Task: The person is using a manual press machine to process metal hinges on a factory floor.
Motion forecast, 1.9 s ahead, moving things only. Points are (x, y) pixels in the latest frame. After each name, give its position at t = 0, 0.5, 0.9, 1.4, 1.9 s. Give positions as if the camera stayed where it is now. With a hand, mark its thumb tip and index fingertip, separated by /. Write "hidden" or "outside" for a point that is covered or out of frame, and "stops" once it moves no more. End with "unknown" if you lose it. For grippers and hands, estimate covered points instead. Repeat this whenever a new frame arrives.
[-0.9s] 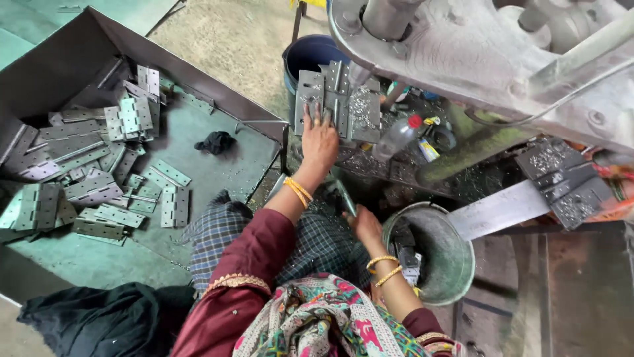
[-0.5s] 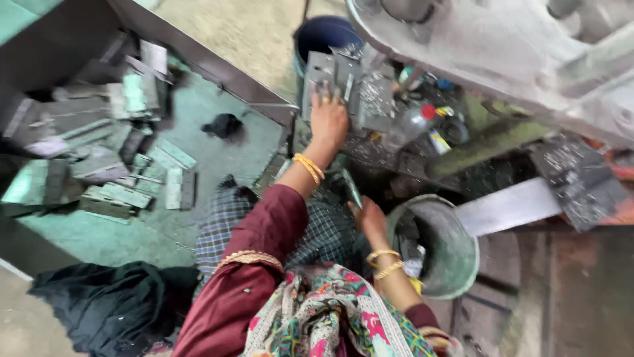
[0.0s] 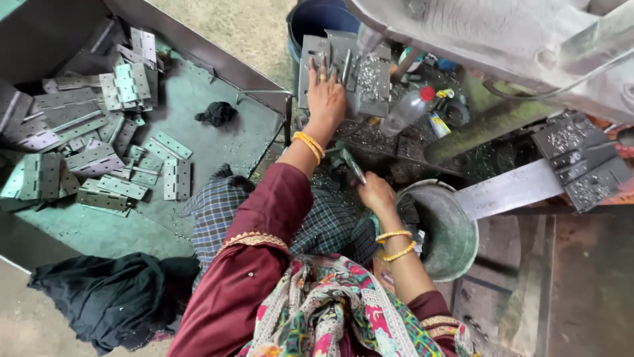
flat steel hinge: (342, 69) (345, 63) (343, 68) (351, 69) (338, 92)
left hand: (339, 92)/(335, 77) (339, 88)/(338, 73) (339, 90)/(339, 78) (352, 94)/(349, 88) (339, 113)/(337, 105)
right hand: (357, 181)/(363, 181) (355, 184)/(366, 184) (355, 185)/(365, 184) (355, 170)/(371, 158) (353, 168)/(372, 157)

